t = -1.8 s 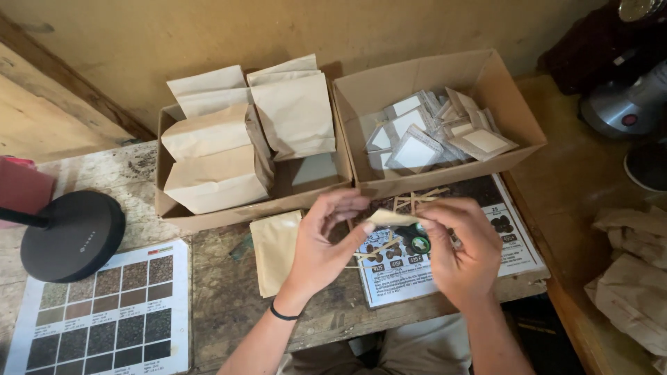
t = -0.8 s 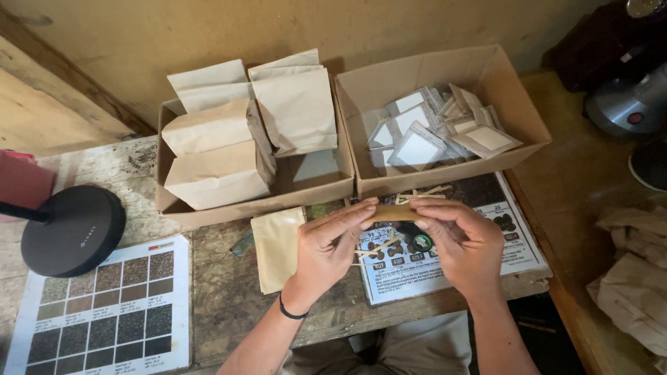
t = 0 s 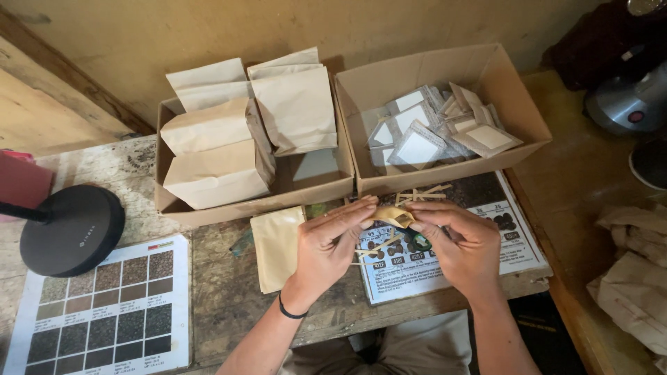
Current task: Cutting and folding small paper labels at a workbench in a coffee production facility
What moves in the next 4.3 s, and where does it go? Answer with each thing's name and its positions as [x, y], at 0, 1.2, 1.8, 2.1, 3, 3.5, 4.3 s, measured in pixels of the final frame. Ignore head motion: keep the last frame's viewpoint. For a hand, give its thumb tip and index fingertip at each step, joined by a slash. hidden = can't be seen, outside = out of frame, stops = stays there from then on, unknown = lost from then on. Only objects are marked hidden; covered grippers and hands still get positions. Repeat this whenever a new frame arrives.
tan paper pouch: [392, 216] [360, 195] [349, 190] [344, 186] stops
green-handled scissors: [415, 234] [419, 233] [421, 224] [436, 228] [409, 236] stops
left hand: [366, 216]/[377, 209] [341, 202]/[336, 203] [331, 195]/[327, 200] [330, 192]/[321, 195] [340, 194]/[325, 194] stops
right hand: [411, 224]/[413, 216] [420, 226]/[423, 225] [427, 236]/[429, 225] [420, 254]/[425, 241] [398, 263]/[399, 250] stops

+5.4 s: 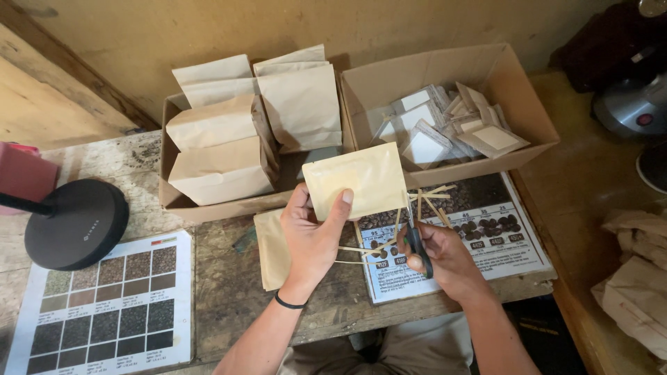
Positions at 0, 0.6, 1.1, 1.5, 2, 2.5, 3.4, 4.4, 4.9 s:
tan paper pouch: [355, 182] [355, 181] [354, 181] [356, 184] [357, 184] [360, 187] [365, 191] [368, 194] [370, 196]
left hand: [345, 192]/[332, 194] [347, 191]/[332, 193] [344, 190]/[330, 192] [348, 194]/[333, 195] [348, 192]/[333, 192] [349, 195]/[336, 195] [358, 198]/[343, 196] [363, 202]/[349, 194] [364, 203]/[350, 191]

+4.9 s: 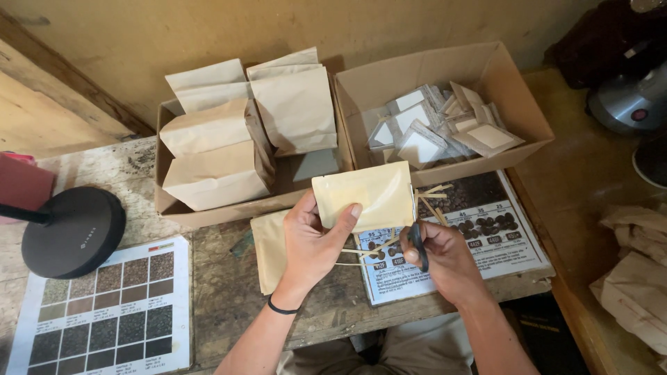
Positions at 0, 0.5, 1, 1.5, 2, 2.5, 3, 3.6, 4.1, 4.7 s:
tan paper pouch: [364, 198] [366, 200] [366, 202] [368, 202] [369, 205] [371, 207] [374, 210] [378, 213] [362, 201] [368, 198]
green-handled scissors: [416, 228] [418, 227] [419, 226] [419, 223] [420, 222] [422, 221] [426, 219] [432, 217] [423, 226] [414, 239]
left hand: [358, 205]/[345, 194] [361, 207]/[349, 197] [363, 207]/[352, 196] [365, 209]/[354, 198] [364, 213]/[354, 202] [367, 213]/[358, 203] [370, 217]/[361, 210] [374, 221]/[365, 211] [344, 201]/[350, 189] [339, 198]/[351, 186]
right hand: [397, 253]/[412, 256] [399, 251]/[413, 254] [400, 250]/[414, 251] [399, 248]/[414, 252] [400, 244]/[414, 250] [402, 245]/[418, 251] [401, 243]/[418, 248] [404, 242]/[419, 249] [422, 237]/[435, 225] [423, 212]/[420, 209]

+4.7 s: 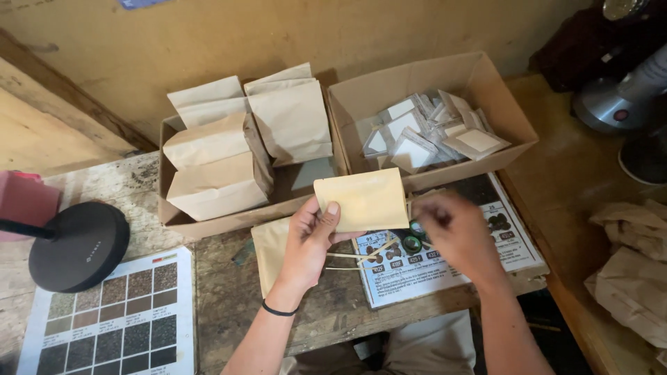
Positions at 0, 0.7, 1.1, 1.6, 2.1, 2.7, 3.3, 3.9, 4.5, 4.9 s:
tan paper pouch: [362, 202] [370, 215] [370, 216] [370, 219] [372, 223] [348, 213] [333, 206] [334, 207] [362, 250] [308, 263]
white drip coffee sachet: hidden hidden hidden hidden hidden [397, 222] [417, 224] [456, 127] stops
left hand: [334, 204]/[345, 192] [329, 203]/[349, 210] [327, 207]/[341, 224] [333, 210]/[349, 226] [335, 210]/[353, 221] [305, 203]/[324, 219] [288, 203]/[307, 212] [291, 202]/[311, 212] [355, 221]/[353, 218] [274, 249]/[285, 251]
right hand: [416, 215]/[413, 212] [429, 219]/[418, 217] [396, 233]/[390, 217] [392, 233]/[388, 213] [394, 238]/[387, 221] [406, 227]/[401, 220] [423, 212]/[408, 202] [418, 195]/[403, 180] [364, 228]/[364, 231] [324, 239]/[339, 231]

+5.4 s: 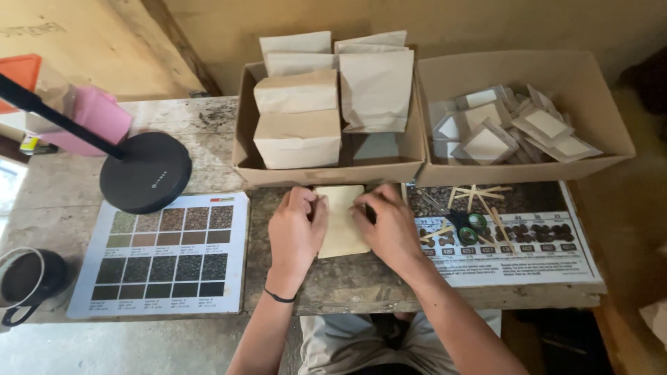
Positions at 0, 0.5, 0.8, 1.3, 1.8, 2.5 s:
green-handled scissors: [457, 220] [456, 218] [456, 217] [548, 213] [573, 224] [573, 224]
bunch of thin paper strips: [474, 197] [474, 197] [474, 197] [469, 211] [457, 212] [444, 236]
left hand: [322, 205]/[312, 203] [358, 231]/[360, 200] [406, 229]/[414, 204] [468, 235]/[448, 193] [492, 264]/[483, 220] [461, 262]/[435, 218]
right hand: [354, 211]/[357, 204] [430, 219]/[438, 201] [444, 224]/[448, 217] [544, 218]/[542, 208] [482, 217]/[483, 185] [470, 232]/[473, 198]

